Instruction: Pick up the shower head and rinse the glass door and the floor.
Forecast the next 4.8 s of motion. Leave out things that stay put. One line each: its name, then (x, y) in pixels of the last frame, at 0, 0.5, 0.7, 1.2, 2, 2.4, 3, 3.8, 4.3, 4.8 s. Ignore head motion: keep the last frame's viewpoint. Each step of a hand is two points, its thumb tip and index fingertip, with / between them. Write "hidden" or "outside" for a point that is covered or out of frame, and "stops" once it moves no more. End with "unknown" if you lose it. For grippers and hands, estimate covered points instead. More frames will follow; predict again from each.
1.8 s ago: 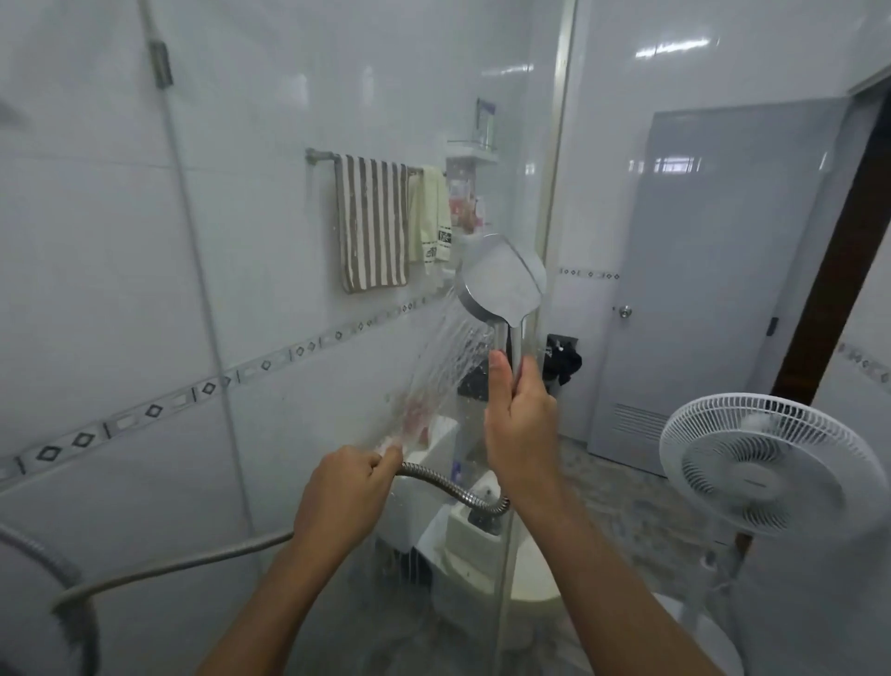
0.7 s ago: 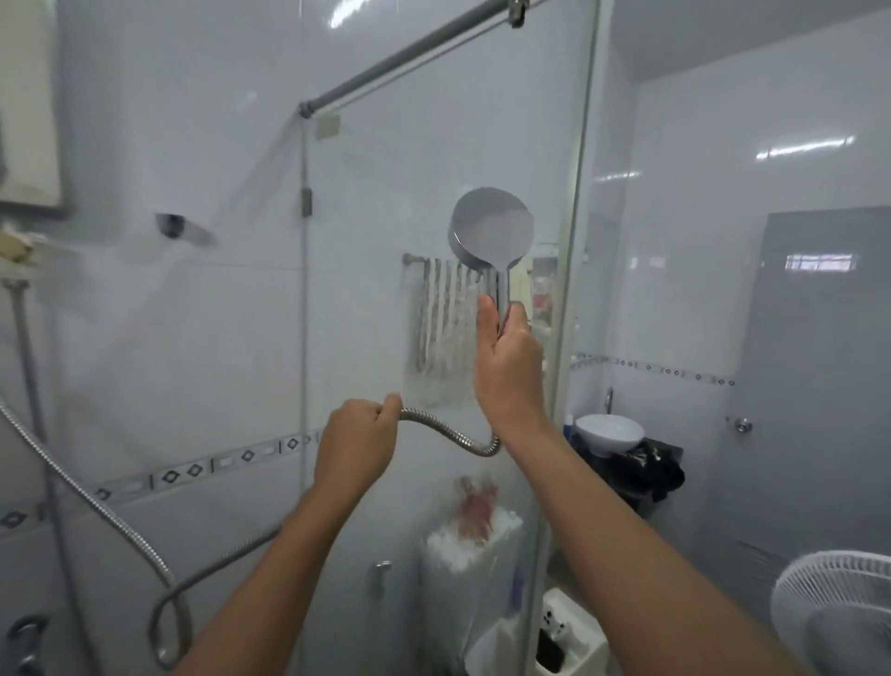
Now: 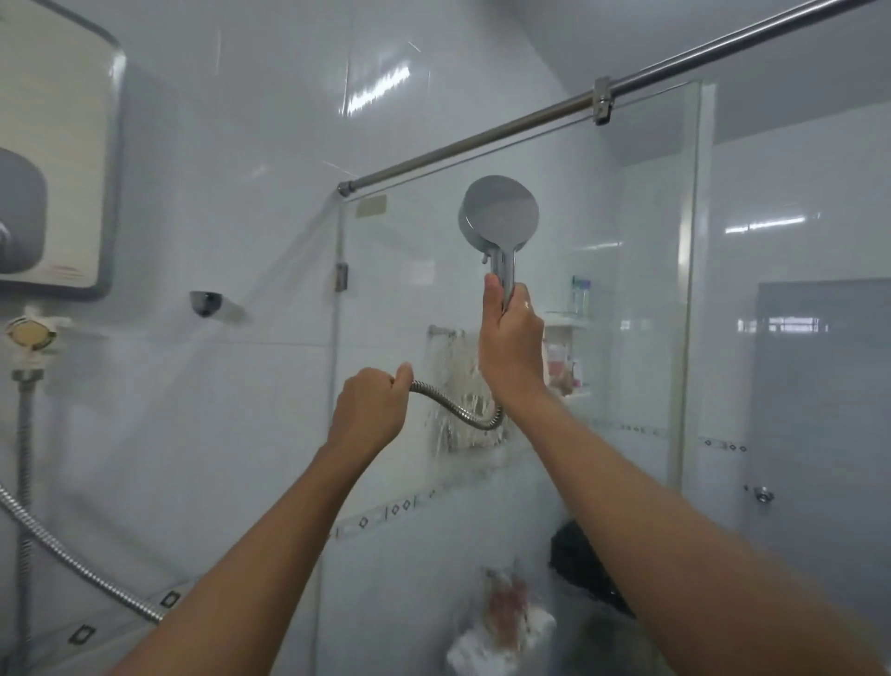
chrome shower head: (500, 227) (408, 219) (395, 252) (435, 421) (602, 658) (687, 625) (694, 385) (600, 185) (459, 196) (399, 262)
metal shower hose: (139, 608) (108, 545) (112, 550) outside outside outside outside (193, 642) (102, 548) (107, 542)
left hand: (404, 362)/(390, 408) (361, 338)/(349, 378) (351, 361)/(333, 402) (362, 559)/(328, 626) outside outside (599, 546)/(585, 624) (493, 344)/(486, 397) (382, 319)/(375, 360) (336, 366)/(331, 402)
right hand: (490, 278)/(493, 314) (416, 258)/(425, 289) (401, 287)/(406, 317) (436, 469)/(439, 501) outside outside (706, 448)/(701, 493) (600, 229)/(593, 276) (461, 222)/(462, 256) (400, 286)/(405, 315)

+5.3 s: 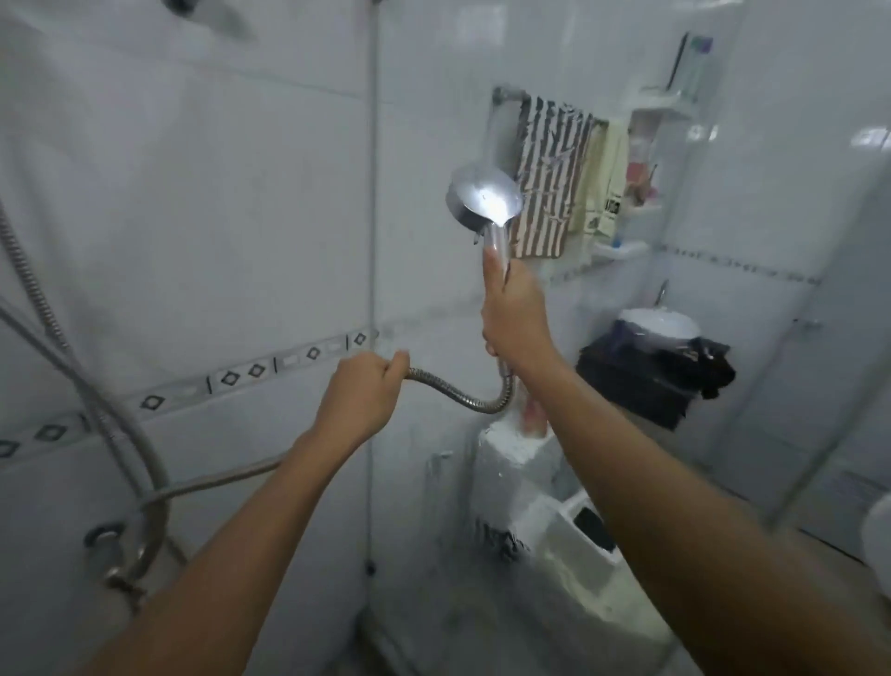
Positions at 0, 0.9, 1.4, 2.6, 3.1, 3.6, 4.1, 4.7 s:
chrome shower head: (486, 209) (543, 531) outside outside outside outside (507, 601) (465, 647)
metal shower hose: (251, 470) outside outside outside outside outside outside outside
left hand: (402, 347)/(385, 398) outside outside outside outside outside outside outside
right hand: (488, 250)/(486, 289) (546, 568)/(550, 616) outside outside outside outside (518, 630)/outside outside

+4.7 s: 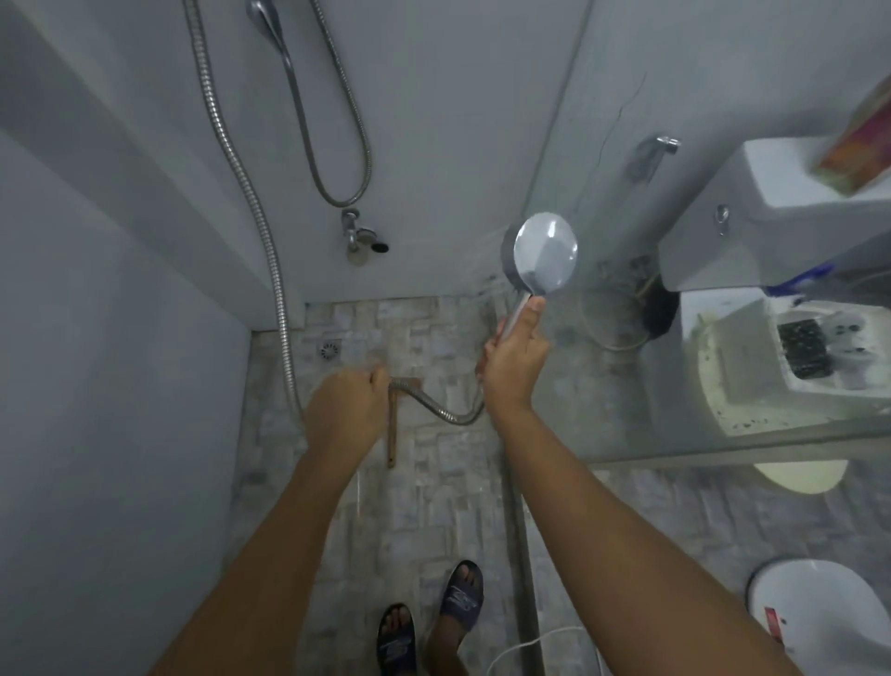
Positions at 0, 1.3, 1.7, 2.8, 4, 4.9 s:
chrome shower head: (539, 262) (238, 435) (249, 384) (292, 184) (518, 174) (469, 351)
metal shower hose: (284, 342) outside outside (187, 235) (347, 217) (200, 414)
left hand: (372, 361)/(369, 402) (108, 582)/(99, 654) (108, 528)/(116, 578) (116, 277)/(127, 321) (333, 260)/(323, 297) (306, 464)/(297, 501)
right hand: (537, 295)/(500, 331) (255, 461)/(227, 524) (266, 413)/(232, 467) (293, 211)/(258, 243) (501, 197)/(467, 234) (472, 380)/(435, 414)

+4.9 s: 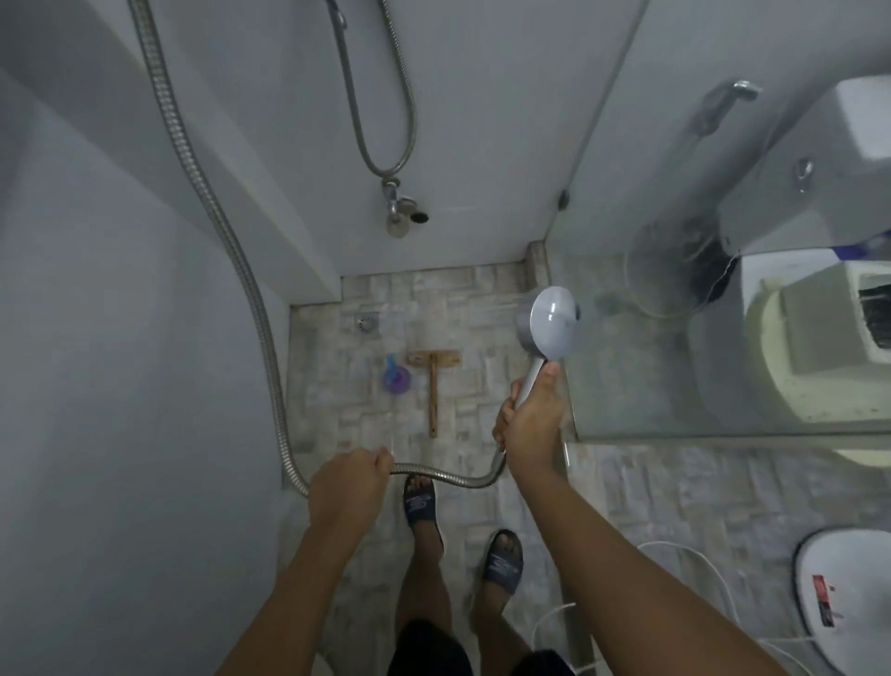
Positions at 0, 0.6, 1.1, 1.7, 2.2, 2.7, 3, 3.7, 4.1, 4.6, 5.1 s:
chrome shower head: (547, 330) (391, 434) (474, 430) (631, 432) (679, 408) (668, 239) (645, 150) (476, 181) (421, 219) (396, 269) (521, 111)
metal shower hose: (276, 397) (132, 548) (224, 501) (341, 443) (371, 417) (368, 293) (363, 222) (275, 248) (243, 278) (190, 340) (284, 191)
left hand: (379, 444)/(371, 479) (282, 639)/(265, 619) (345, 546)/(334, 577) (462, 490)/(444, 514) (492, 464)/(474, 481) (469, 330)/(456, 367) (443, 259)/(436, 300) (329, 304)/(325, 339) (294, 342)/(295, 380) (255, 414)/(263, 459) (288, 283)/(292, 314)
right hand: (552, 362)/(510, 395) (407, 462)/(374, 510) (477, 464)/(450, 498) (618, 469)/(583, 492) (667, 446)/(627, 482) (659, 268)/(613, 313) (628, 178)/(583, 226) (478, 207)/(444, 251) (432, 242)/(402, 294) (412, 294)/(381, 350) (522, 153)/(469, 234)

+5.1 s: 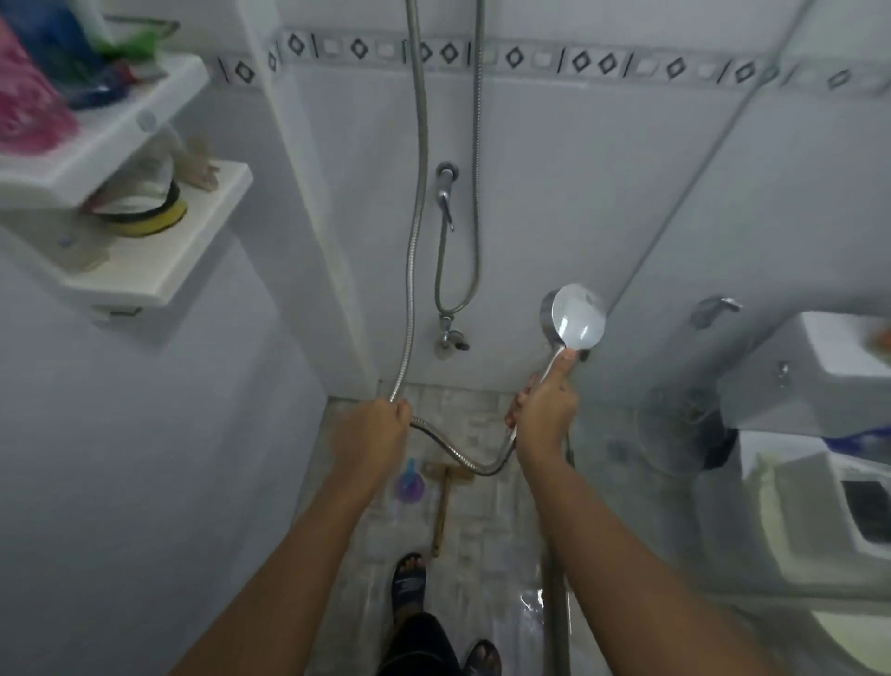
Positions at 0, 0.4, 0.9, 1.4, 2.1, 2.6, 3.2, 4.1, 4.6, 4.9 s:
chrome shower head: (572, 325) (564, 236) (543, 172) (544, 172) (629, 136) outside hidden hidden hidden hidden
metal shower hose: (409, 334) (448, 236) (491, 218) (485, 254) (502, 244) (533, 260) outside outside outside outside
left hand: (398, 394)/(389, 414) (444, 285)/(425, 311) (457, 212)/(435, 236) (447, 220)/(429, 240) (478, 233)/(467, 261) (537, 141)/(527, 180) outside outside outside outside
right hand: (570, 348)/(529, 387) (559, 268)/(526, 298) (539, 203)/(510, 229) (542, 201)/(514, 229) (619, 182)/(582, 222) outside unknown

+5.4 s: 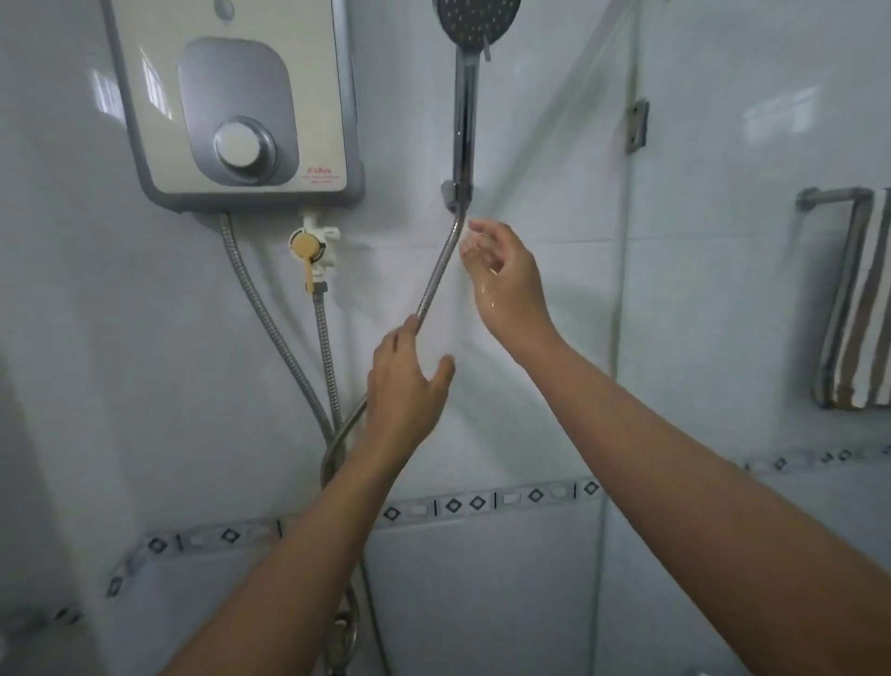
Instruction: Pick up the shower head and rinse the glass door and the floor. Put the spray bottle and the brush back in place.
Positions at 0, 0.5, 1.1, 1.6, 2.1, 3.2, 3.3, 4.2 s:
metal shower hose: (341, 432) (331, 605) hidden hidden hidden hidden hidden hidden
left hand: (448, 351)/(412, 314) outside outside outside outside unknown
right hand: (463, 244)/(467, 229) outside outside outside outside unknown

